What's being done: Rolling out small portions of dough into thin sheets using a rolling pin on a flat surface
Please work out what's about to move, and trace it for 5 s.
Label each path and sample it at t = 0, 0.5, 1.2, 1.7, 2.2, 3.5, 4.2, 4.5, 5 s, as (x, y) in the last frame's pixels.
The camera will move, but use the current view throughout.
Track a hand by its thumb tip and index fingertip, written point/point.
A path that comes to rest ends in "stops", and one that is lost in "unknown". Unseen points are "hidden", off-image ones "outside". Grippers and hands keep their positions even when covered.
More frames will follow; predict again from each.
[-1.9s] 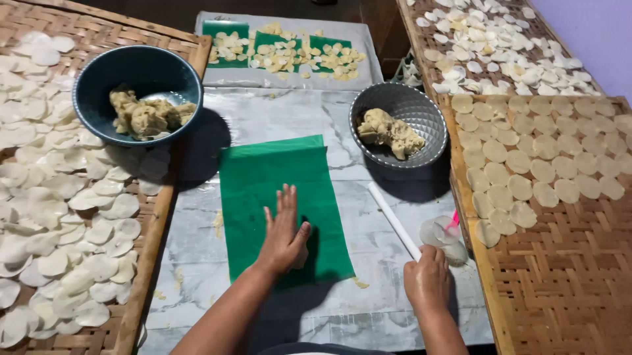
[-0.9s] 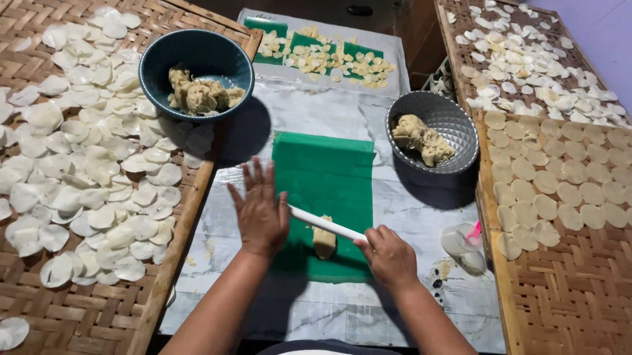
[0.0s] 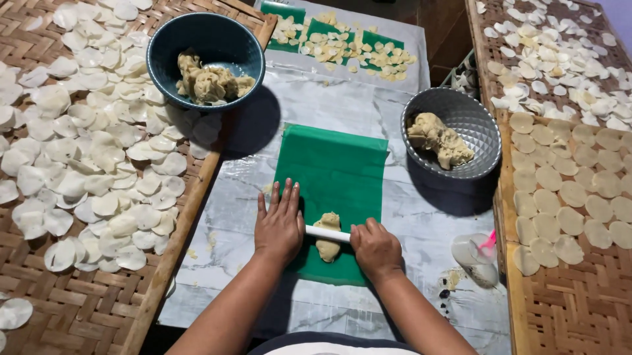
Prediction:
white rolling pin: (331, 235) (332, 239) (332, 248) (331, 254) (324, 269) (330, 243) (328, 247) (327, 238) (321, 261)
small portion of dough: (328, 238) (325, 240) (333, 237) (330, 238) (324, 238) (320, 247) (323, 246) (324, 245) (320, 261)
left hand: (299, 215)/(297, 186) (302, 214)/(298, 183) (305, 225)/(307, 194) (307, 224)/(306, 195) (300, 254)/(295, 221) (296, 230)/(292, 200) (302, 218)/(297, 190) (302, 205)/(295, 178) (291, 239)/(290, 205)
right hand: (352, 227)/(362, 239) (355, 234)/(365, 248) (359, 244)/(366, 262) (354, 251)/(363, 255) (342, 272)/(363, 244) (335, 250)/(354, 222) (342, 233)/(358, 246) (347, 213)/(363, 191) (345, 249)/(358, 224)

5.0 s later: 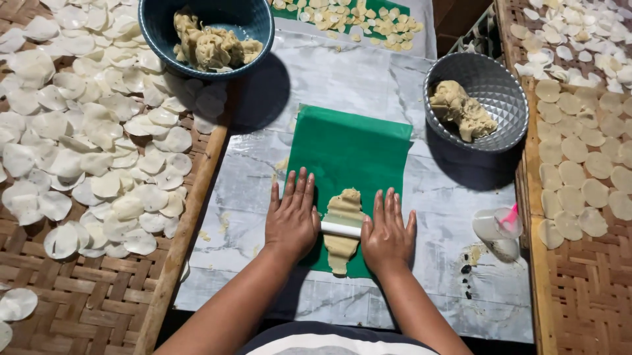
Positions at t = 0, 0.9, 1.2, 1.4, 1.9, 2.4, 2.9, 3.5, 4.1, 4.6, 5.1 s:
white rolling pin: (344, 231) (345, 201) (343, 215) (347, 228) (345, 239) (340, 215) (341, 219) (336, 232) (338, 239) (335, 214) (335, 237)
left hand: (314, 210)/(312, 176) (324, 159)/(316, 134) (322, 182)/(311, 153) (325, 214)/(315, 184) (318, 218)/(315, 188) (320, 163)/(312, 137) (319, 187)/(314, 160) (313, 210)/(307, 179) (313, 221)/(310, 191) (315, 169)/(307, 141) (314, 223)/(309, 191)
right hand: (366, 219)/(379, 194) (365, 169)/(380, 148) (360, 200)/(380, 174) (358, 235)/(370, 206) (363, 241)/(374, 213) (363, 182)/(374, 158) (366, 203)/(379, 178) (364, 229)/(378, 202) (364, 246)/(376, 217) (363, 188)/(375, 163) (368, 251)/(366, 233)

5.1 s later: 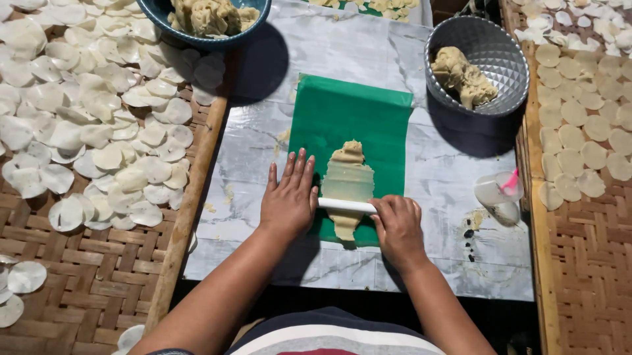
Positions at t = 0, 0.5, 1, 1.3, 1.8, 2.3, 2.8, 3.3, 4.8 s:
white rolling pin: (338, 204) (337, 211) (336, 200) (338, 206) (334, 217) (333, 205) (325, 215) (321, 227) (331, 214)
left hand: (317, 190)/(312, 160) (317, 188)/(316, 156) (317, 166)/(312, 134) (322, 177)/(310, 140) (316, 190)/(309, 156) (318, 176)/(309, 144) (324, 209)/(317, 179) (316, 219)/(312, 192) (315, 184)/(299, 157)
right hand: (369, 217)/(368, 199) (369, 207)/(380, 184) (369, 189)/(380, 165) (375, 192)/(391, 174) (378, 206)/(385, 181) (380, 193)/(390, 167) (371, 234)/(367, 218) (364, 228)/(375, 198) (372, 193)/(380, 168)

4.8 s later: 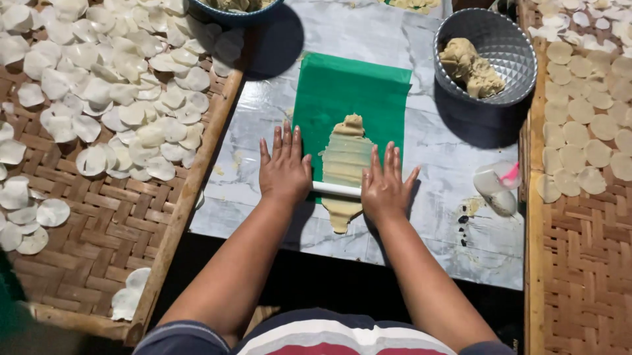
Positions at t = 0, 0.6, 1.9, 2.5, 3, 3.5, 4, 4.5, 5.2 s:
white rolling pin: (324, 187) (320, 206) (325, 167) (323, 162) (324, 147) (330, 138) (329, 141) (325, 158) (334, 130)
small portion of dough: (346, 174) (345, 176) (334, 192) (333, 190) (335, 179) stops
green plastic sheet: (349, 131) (349, 131) (349, 131) (349, 131) (334, 139) (337, 144) stops
left hand: (310, 156)/(298, 130) (300, 194)/(288, 167) (314, 129)/(308, 106) (312, 132)/(306, 109) (312, 108)/(310, 78) (320, 109)/(314, 85) (319, 119)/(314, 94) (309, 162)/(312, 142) (325, 112)/(318, 93)
right hand: (365, 171)/(375, 148) (355, 207)/(371, 183) (360, 149)/(374, 130) (355, 149)/(368, 130) (365, 130)/(378, 111) (362, 124)/(374, 102) (356, 128)/(361, 109) (350, 166)/(356, 156) (357, 128)/(367, 110)

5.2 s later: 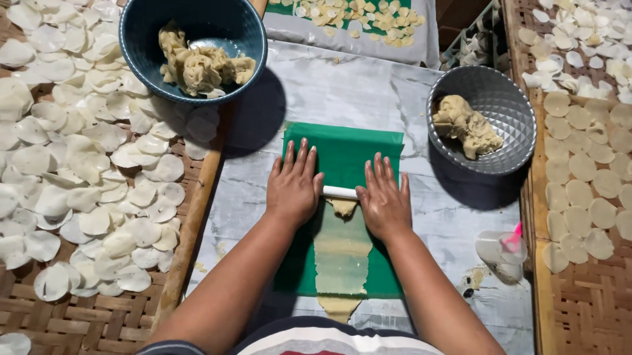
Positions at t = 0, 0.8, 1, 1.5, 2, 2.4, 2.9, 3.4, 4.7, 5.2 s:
white rolling pin: (334, 191) (335, 189) (334, 183) (324, 210) (324, 205) (326, 202) (343, 193) (339, 191) (316, 202) (334, 204)
left hand: (323, 175)/(313, 150) (334, 170)/(334, 143) (339, 152)/(332, 127) (308, 196)/(303, 170) (318, 202)/(307, 169) (323, 208)/(325, 192) (357, 164)/(358, 136) (348, 171)/(348, 149) (318, 204)/(319, 193) (342, 188)/(345, 163)
right hand: (358, 187)/(368, 164) (376, 184)/(387, 159) (376, 157)/(386, 155) (345, 184)/(355, 182) (348, 194)/(353, 171) (364, 231)/(366, 208) (380, 208)/(391, 186) (375, 219)/(379, 204) (356, 223)/(358, 205) (358, 235)/(378, 209)

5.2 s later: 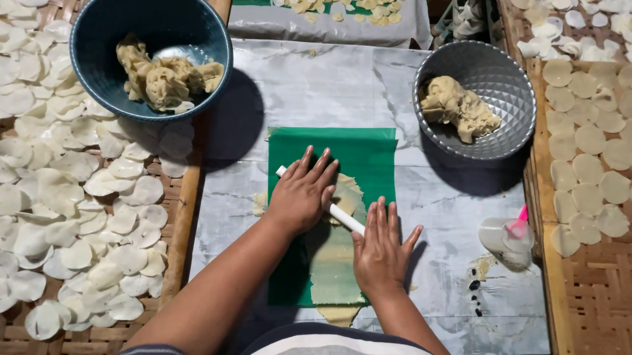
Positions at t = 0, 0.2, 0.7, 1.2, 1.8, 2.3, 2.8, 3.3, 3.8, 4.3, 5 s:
white rolling pin: (326, 204) (332, 199) (325, 223) (322, 185) (323, 199) (326, 193) (332, 174) (320, 189) (376, 190) (322, 210) (326, 230)
small portion of dough: (337, 246) (339, 248) (335, 248) (338, 232) (334, 231) (334, 237) (345, 221) (338, 217) (343, 231) (336, 233) (335, 247)
green plastic sheet: (333, 215) (333, 215) (333, 215) (334, 204) (327, 204) (335, 211) (339, 203) (332, 200) (337, 212) (337, 210) (339, 228)
left hand: (332, 188)/(333, 161) (344, 167)/(346, 138) (312, 220)/(312, 190) (305, 155)/(295, 128) (334, 282)/(347, 254) (315, 213)/(314, 187) (314, 161)/(307, 136) (306, 194)/(307, 166) (344, 297)/(353, 264) (305, 205)/(296, 176) (312, 232)/(303, 197)
right hand: (355, 233)/(373, 205) (368, 207)/(386, 185) (360, 236)/(359, 210) (357, 169)/(362, 140) (366, 230)/(362, 211) (376, 197)/(356, 184) (359, 166)/(355, 144) (354, 203)/(353, 177) (414, 224)/(409, 207) (349, 213)/(343, 191) (348, 234)/(349, 206)

